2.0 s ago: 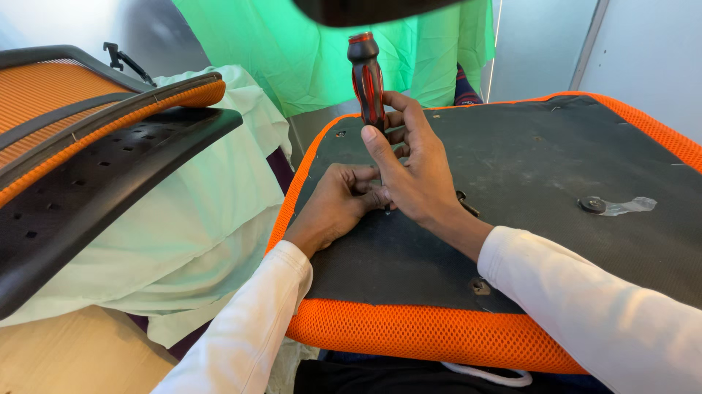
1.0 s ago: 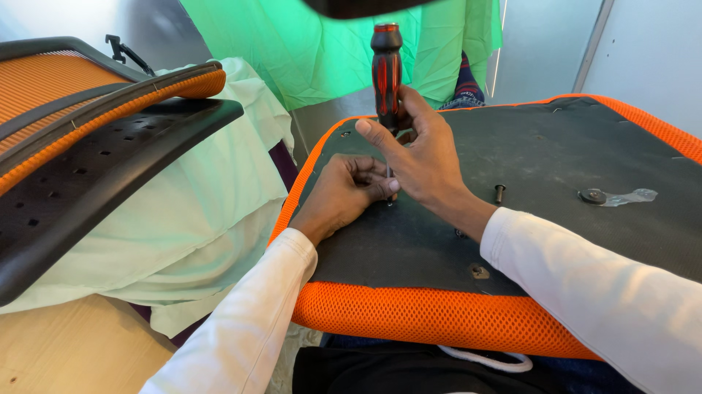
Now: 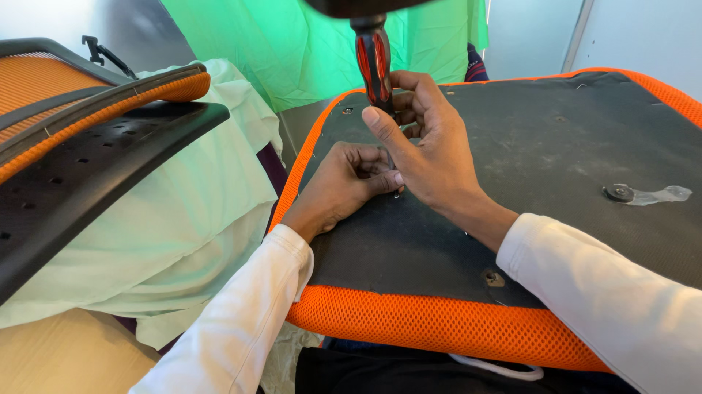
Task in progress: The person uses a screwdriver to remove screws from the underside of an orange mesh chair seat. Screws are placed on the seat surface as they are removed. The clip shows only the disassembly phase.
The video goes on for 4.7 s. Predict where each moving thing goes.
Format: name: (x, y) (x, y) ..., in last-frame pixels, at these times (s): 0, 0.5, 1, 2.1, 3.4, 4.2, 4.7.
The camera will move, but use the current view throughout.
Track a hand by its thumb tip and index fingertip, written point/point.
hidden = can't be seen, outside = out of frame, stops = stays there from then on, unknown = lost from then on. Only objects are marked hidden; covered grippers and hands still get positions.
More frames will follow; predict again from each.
left hand: (403, 181)/(404, 177) (401, 170)/(404, 167) (401, 171)/(407, 172) (401, 174)/(410, 164) (403, 184)/(406, 175) stops
right hand: (370, 113)/(384, 80) (384, 110)/(387, 81) (383, 105)/(388, 67) (389, 106)/(391, 76) (376, 113)/(387, 78) (388, 110)/(395, 72) (379, 116)/(402, 63)

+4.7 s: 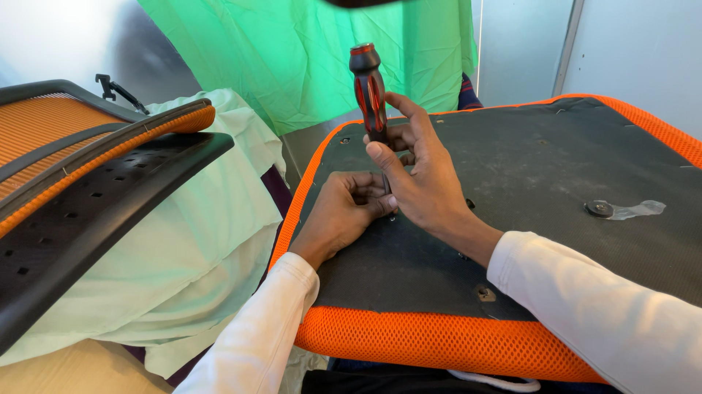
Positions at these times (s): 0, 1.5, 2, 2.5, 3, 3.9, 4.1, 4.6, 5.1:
red and black screwdriver: (375, 120) (382, 122) (383, 122) (380, 121) (379, 119) (393, 121) (389, 123) (380, 120) (390, 120)
right hand: (371, 147)/(390, 97) (374, 146)/(387, 100) (370, 146)/(375, 114) (373, 145)/(380, 110) (377, 142)/(384, 104) (368, 153)/(378, 121) (362, 155)/(376, 126) (367, 150)/(381, 108) (369, 145)/(383, 111)

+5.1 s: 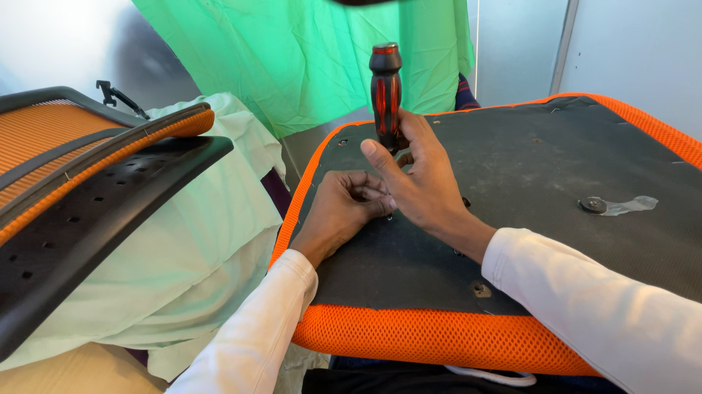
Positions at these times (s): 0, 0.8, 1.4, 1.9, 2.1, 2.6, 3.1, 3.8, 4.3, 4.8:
right hand: (366, 146)/(380, 112) (372, 145)/(381, 108) (375, 139)/(383, 104) (375, 140)/(381, 104) (382, 134)/(386, 103) (370, 142)/(383, 101) (380, 135)/(385, 99) (370, 142)/(372, 115) stops

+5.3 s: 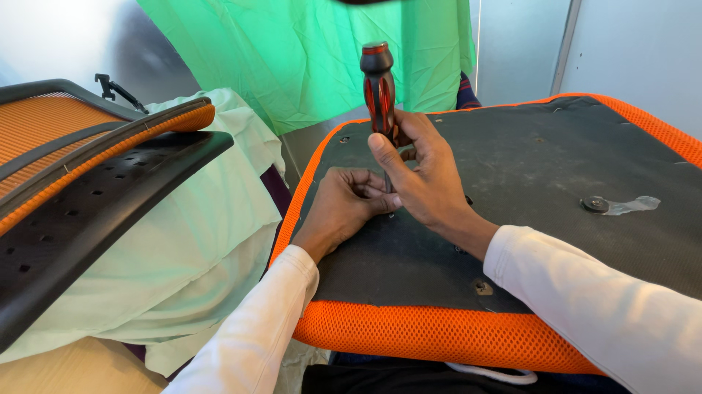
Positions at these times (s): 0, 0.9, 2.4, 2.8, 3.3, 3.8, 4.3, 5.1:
right hand: (375, 142)/(377, 115) (374, 142)/(378, 111) (375, 142)/(385, 108) (369, 144)/(379, 109) (365, 149)/(384, 108) (374, 143)/(383, 100) (373, 145)/(383, 104) (380, 141)/(390, 100)

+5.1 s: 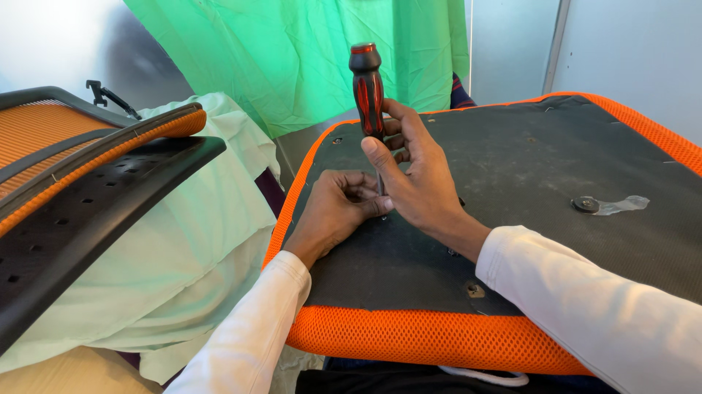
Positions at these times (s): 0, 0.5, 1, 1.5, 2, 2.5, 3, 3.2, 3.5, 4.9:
right hand: (369, 143)/(378, 102) (369, 142)/(370, 112) (358, 151)/(370, 111) (352, 156)/(371, 113) (351, 158)/(372, 109) (361, 149)/(370, 106) (368, 140)/(373, 105) (360, 149)/(371, 108) (373, 139)/(377, 102) (371, 138)/(367, 102)

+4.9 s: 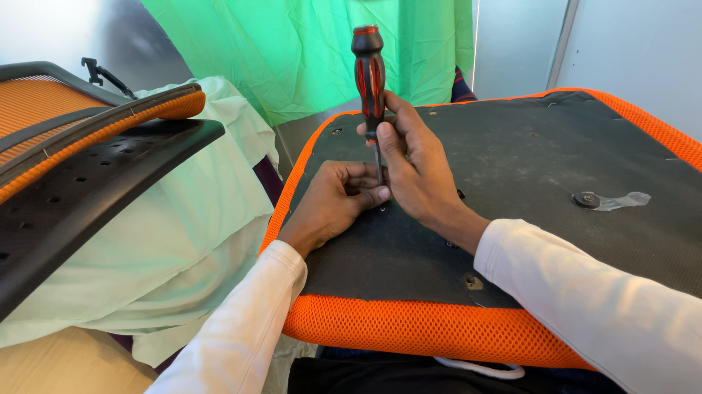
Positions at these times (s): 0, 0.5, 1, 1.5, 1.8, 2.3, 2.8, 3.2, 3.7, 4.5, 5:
left hand: (391, 194)/(396, 181) (393, 193)/(396, 187) (397, 192)/(400, 191) (396, 194)/(381, 192) (395, 195)/(389, 190) (392, 188)/(397, 189) (392, 187)/(398, 181) (391, 190)/(384, 185) (390, 189)/(385, 185) (392, 185)/(396, 181) (392, 189)/(397, 182)
right hand: (377, 126)/(374, 90) (373, 127)/(379, 85) (368, 131)/(380, 90) (384, 119)/(372, 99) (366, 133)/(369, 108) (371, 134)/(376, 111) (374, 130)/(388, 90) (372, 129)/(377, 99) (368, 130)/(381, 87) (382, 122)/(386, 80) (380, 127)/(385, 88)

